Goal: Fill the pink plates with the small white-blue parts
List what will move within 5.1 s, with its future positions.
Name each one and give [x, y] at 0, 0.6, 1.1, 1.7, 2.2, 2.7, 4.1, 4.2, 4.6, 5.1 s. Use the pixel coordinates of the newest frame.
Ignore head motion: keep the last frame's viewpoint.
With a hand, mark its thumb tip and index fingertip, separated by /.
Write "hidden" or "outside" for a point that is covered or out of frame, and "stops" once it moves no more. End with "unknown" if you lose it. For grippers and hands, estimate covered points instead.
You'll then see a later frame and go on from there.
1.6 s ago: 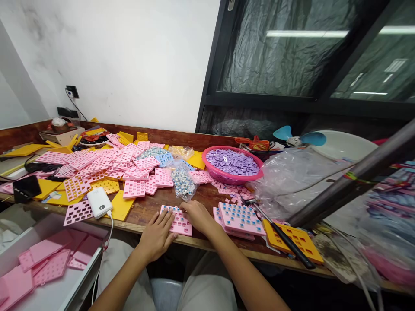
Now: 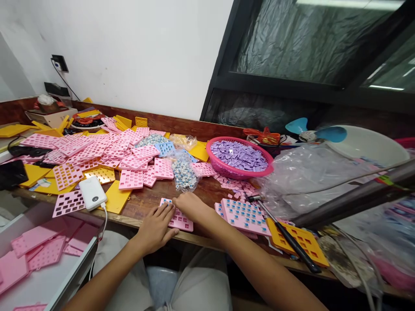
clear bag of white-blue parts: [184, 171] [185, 172] [188, 176] [189, 180] [190, 177] [193, 176] [189, 175] [188, 168] [187, 169] [186, 176]
small white paper label: hidden hidden hidden hidden hidden hidden hidden [187, 197] [186, 198] [259, 208]
left hand: [177, 232]/[177, 210] [187, 178]/[185, 178] [187, 171]/[179, 167] [186, 176]/[183, 171] [185, 165]/[186, 161] [189, 169]/[191, 166] [186, 170]/[187, 170] [183, 166]/[183, 166] [183, 167]/[183, 166] [182, 173]/[182, 172]
right hand: [180, 205]/[179, 205] [192, 177]/[190, 176] [198, 181]/[200, 184] [193, 171]/[195, 167] [203, 166]/[200, 166] [205, 165]/[202, 164] [204, 166]/[200, 163] [203, 167]/[206, 163] [187, 198]/[191, 199] [259, 209]/[257, 212]

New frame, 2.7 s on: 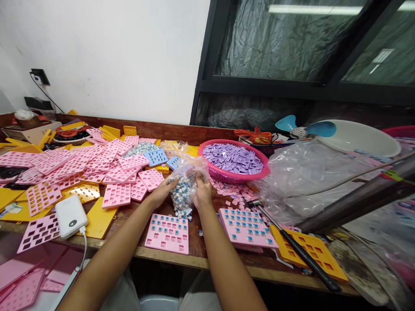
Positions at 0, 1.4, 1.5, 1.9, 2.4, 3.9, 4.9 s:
clear bag of white-blue parts: [184, 185] [180, 183] [179, 176] [177, 177] [177, 184] stops
small white paper label: hidden hidden [179, 209] [179, 210] [258, 217] [312, 250] [312, 250]
left hand: [179, 177]/[181, 174] [176, 178]/[178, 178] [172, 175]/[174, 174] [172, 176]/[174, 174] [173, 182]/[174, 181] [161, 210]/[166, 213] [158, 221]/[162, 221]
right hand: [196, 172]/[193, 170] [195, 173]/[192, 170] [194, 174]/[197, 169] [180, 211]/[184, 211] [259, 220]/[257, 223] [190, 222]/[183, 213] [166, 226]/[161, 224]

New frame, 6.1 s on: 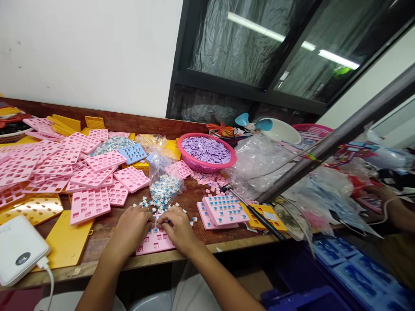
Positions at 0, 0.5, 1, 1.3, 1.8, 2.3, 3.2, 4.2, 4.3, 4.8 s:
pink plate with square holes: [155, 237] [157, 235] [158, 233] [158, 233] [158, 233] [157, 234] [159, 234] [159, 232] stops
left hand: [152, 221]/[154, 225] [152, 221]/[152, 226] [141, 214]/[155, 205] [139, 214]/[150, 210] [131, 215]/[141, 214] [144, 226]/[152, 229] [145, 239]/[150, 244] [144, 233]/[148, 238] [142, 235]/[148, 237] [146, 237]/[150, 242]
right hand: [162, 221]/[158, 226] [159, 222]/[159, 223] [202, 178]/[207, 177] [203, 178]/[207, 177] [169, 223]/[162, 223] [162, 223]/[160, 225] [193, 225]/[188, 212] [174, 232]/[172, 229] stops

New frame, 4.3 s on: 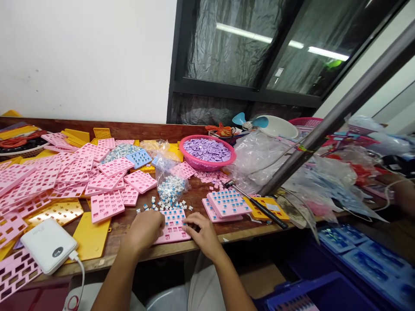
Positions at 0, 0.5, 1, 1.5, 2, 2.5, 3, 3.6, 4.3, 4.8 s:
left hand: [155, 230]/[161, 232] [159, 232]/[163, 236] [152, 217]/[155, 213] [148, 218]/[151, 215] [152, 233]/[156, 226] [153, 241]/[158, 231] [157, 243]/[161, 234] [154, 243]/[163, 242] [150, 231]/[152, 227] [144, 221]/[145, 220]
right hand: [183, 226]/[182, 223] [183, 225]/[183, 225] [187, 238]/[181, 229] [202, 217]/[194, 216] [187, 228]/[184, 224] [178, 227]/[175, 226] [172, 227]/[168, 228] [177, 221]/[167, 221] [175, 217]/[168, 218] [194, 209]/[189, 210]

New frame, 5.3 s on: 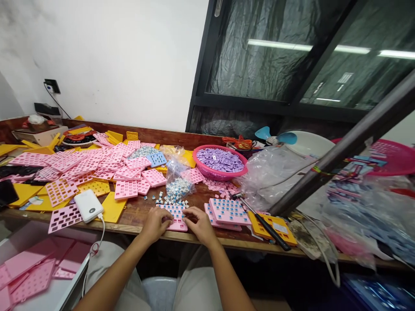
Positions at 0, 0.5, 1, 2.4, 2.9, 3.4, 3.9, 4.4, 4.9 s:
left hand: [172, 220]/[174, 221] [172, 219]/[175, 221] [174, 226]/[176, 223] [167, 224]/[171, 226] [168, 227]/[169, 227] [165, 222]/[169, 221] [169, 223]/[170, 224] [161, 219]/[164, 216] [157, 201]/[163, 200]
right hand: [184, 217]/[181, 212] [182, 221]/[177, 218] [181, 220]/[178, 217] [192, 209]/[187, 203] [189, 206]/[187, 207] [174, 222]/[171, 223] [178, 222]/[172, 222] [184, 218]/[177, 210] [187, 205]/[183, 204]

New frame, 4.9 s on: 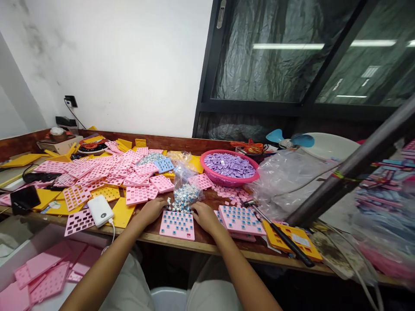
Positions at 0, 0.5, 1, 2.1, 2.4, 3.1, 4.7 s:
pink plate with square holes: [178, 225] [179, 225] [176, 225] [179, 222] [188, 223] [243, 213] [239, 209]
left hand: [165, 208]/[170, 207] [176, 224]/[182, 223] [171, 214]/[175, 211] [172, 232]/[169, 217] [176, 229]/[170, 214] [233, 236]/[227, 206] [175, 214]/[179, 207]
right hand: [195, 213]/[190, 212] [191, 233]/[187, 231] [188, 235]/[185, 235] [188, 235]/[192, 223] [204, 236]/[208, 224] [257, 219]/[253, 214] [194, 171]/[198, 171]

